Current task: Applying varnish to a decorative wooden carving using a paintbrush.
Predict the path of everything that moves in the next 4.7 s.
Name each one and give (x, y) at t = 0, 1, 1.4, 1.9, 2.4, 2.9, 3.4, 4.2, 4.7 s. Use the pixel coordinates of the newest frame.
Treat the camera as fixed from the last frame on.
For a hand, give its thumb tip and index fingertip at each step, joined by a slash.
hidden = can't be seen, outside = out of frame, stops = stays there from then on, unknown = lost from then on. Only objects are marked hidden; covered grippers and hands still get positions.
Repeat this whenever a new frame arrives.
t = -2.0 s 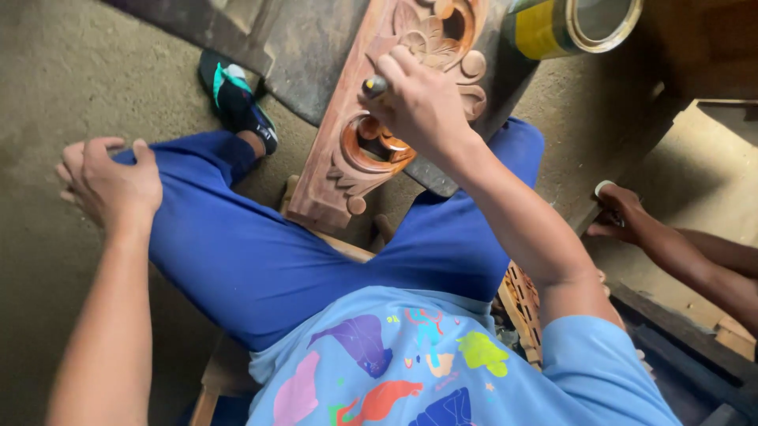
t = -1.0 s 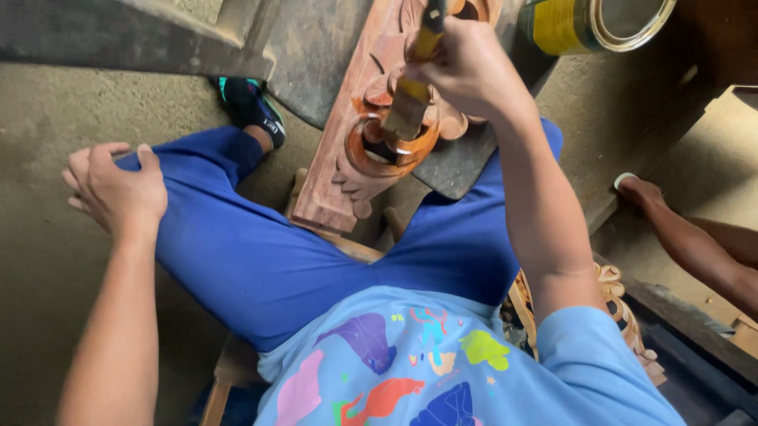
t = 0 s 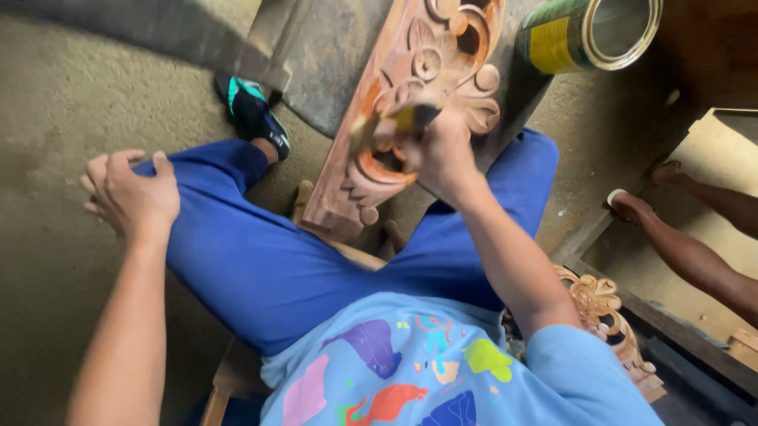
yellow-handled paintbrush: (397, 122) (431, 70) (440, 33) (426, 37) (408, 37) (393, 17) (377, 79) (386, 41) (373, 111)
left hand: (157, 152)/(145, 158) (169, 158)/(151, 162) (168, 158)/(149, 161) (169, 158)/(152, 161) (174, 157)/(157, 160) (170, 154)/(155, 161) (170, 154)/(153, 159) (180, 154)/(162, 160) (176, 156)/(159, 163)
right hand: (400, 120)/(402, 103) (418, 70)/(430, 56) (418, 39)/(442, 31) (401, 43)/(422, 39) (408, 70)/(406, 50) (390, 45)/(409, 29) (375, 73)/(374, 46) (375, 62)/(385, 47) (374, 122)/(371, 97)

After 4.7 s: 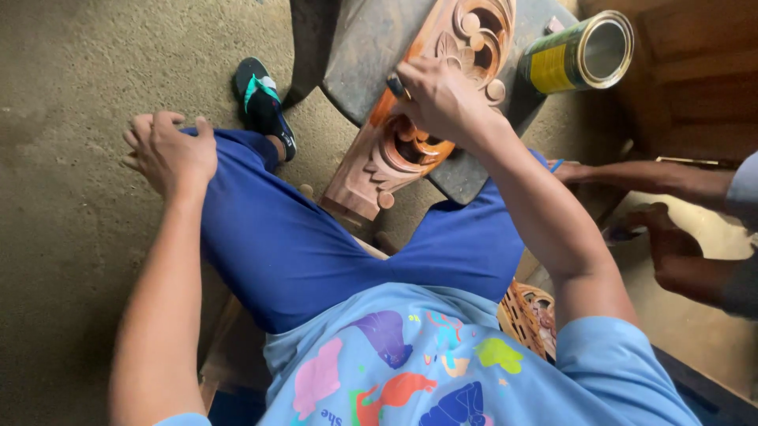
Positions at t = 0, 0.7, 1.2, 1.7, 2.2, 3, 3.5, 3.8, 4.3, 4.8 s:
yellow-handled paintbrush: (400, 90) (448, 91) (482, 114) (459, 62) (688, 102) (680, 50) (700, 68) (704, 68) (699, 96) (595, 181)
left hand: (202, 122)/(184, 127) (196, 123)/(180, 126) (193, 119)/(178, 122) (189, 122)/(175, 126) (345, 144)/(349, 126) (546, 122)/(586, 80) (540, 126)/(582, 84) (541, 122)/(583, 79) (541, 123)/(584, 80) (414, 126)/(427, 90)
right hand: (399, 100)/(401, 77) (443, 92)/(453, 89) (477, 124)/(496, 116) (443, 88)/(452, 72) (684, 106)/(698, 94) (668, 56)/(687, 39) (706, 61)/(714, 60) (712, 60)/(724, 60) (694, 123)/(707, 107) (626, 192)/(621, 181)

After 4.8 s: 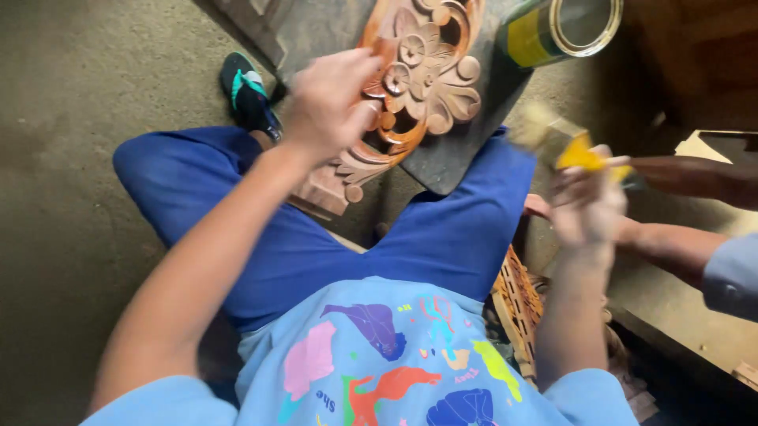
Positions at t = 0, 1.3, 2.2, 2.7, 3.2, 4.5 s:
yellow-handled paintbrush: (576, 151) (341, 168) (374, 64) (335, 150) (325, 177) (315, 204)
left hand: (368, 100)/(375, 58) (144, 129)/(134, 144) (141, 126)/(136, 143) (144, 123)/(137, 140) (139, 119)/(130, 128) (138, 115)/(132, 133)
right hand: (609, 162)/(603, 150) (334, 171)/(342, 152) (375, 74)/(380, 64) (328, 170)/(335, 153) (314, 174)/(322, 161) (326, 220)/(314, 208)

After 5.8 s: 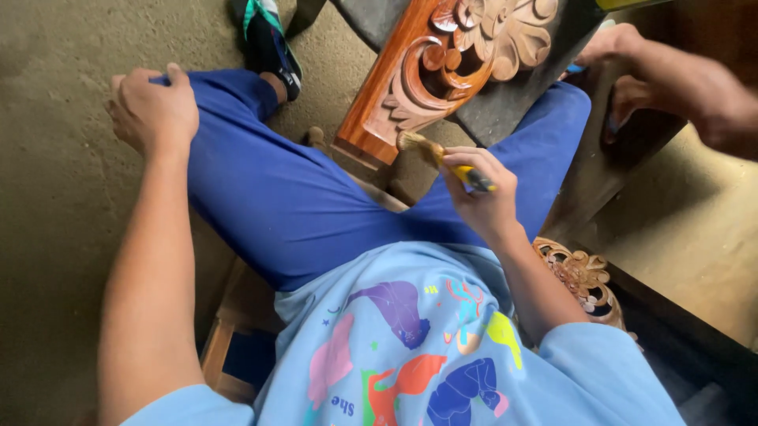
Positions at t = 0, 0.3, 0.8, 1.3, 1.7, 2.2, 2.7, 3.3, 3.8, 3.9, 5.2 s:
yellow-handled paintbrush: (448, 162) (444, 187) (441, 189) (462, 159) (460, 157) (453, 151) (477, 161) (453, 165) (456, 118) (474, 115) outside
right hand: (444, 179)/(446, 168) (439, 191)/(441, 181) (440, 195)/(439, 187) (459, 176)/(459, 165) (457, 174)/(457, 160) (460, 168)/(459, 150) (481, 164)/(498, 159) (450, 171)/(470, 164) (460, 133)/(463, 117) (470, 130)/(471, 112) outside

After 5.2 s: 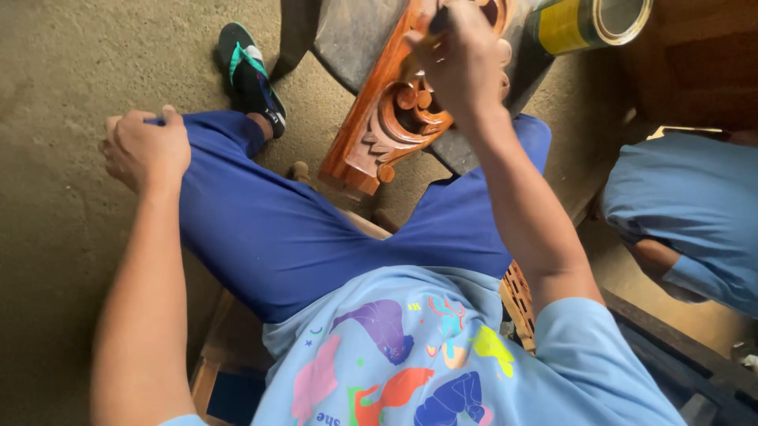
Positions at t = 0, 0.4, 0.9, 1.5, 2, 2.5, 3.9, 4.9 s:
yellow-handled paintbrush: (436, 28) (402, 82) (416, 53) (434, 19) (376, 74) (409, 30) (486, 87) (446, 110)
right hand: (408, 37)/(435, 31) (408, 81)/(412, 72) (420, 58)/(425, 48) (416, 14)/(438, 15) (375, 67)/(392, 55) (387, 50)/(401, 16) (488, 91)/(504, 79) (445, 128)/(449, 110)

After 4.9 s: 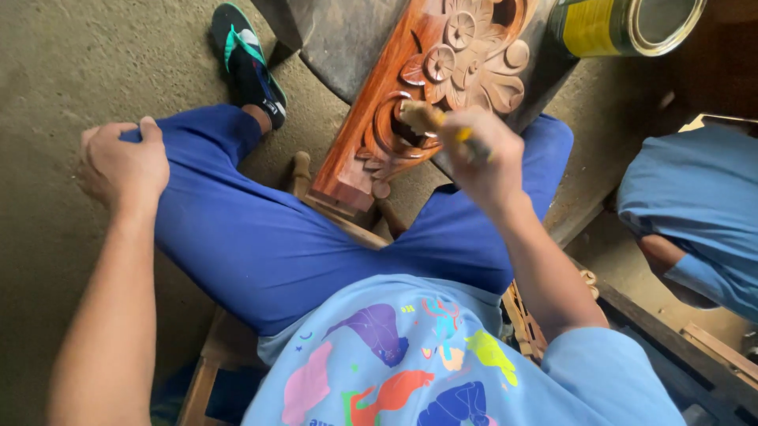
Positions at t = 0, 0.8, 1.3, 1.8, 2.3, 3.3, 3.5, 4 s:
yellow-handled paintbrush: (443, 128) (409, 166) (412, 191) (395, 178) (366, 139) (395, 172) (415, 184) (400, 168)
right hand: (442, 146)/(446, 129) (415, 182)/(411, 169) (414, 200)/(409, 190) (385, 169)/(393, 166) (346, 146)/(365, 138) (408, 180)/(403, 175) (408, 186)/(416, 184) (404, 181)/(409, 173)

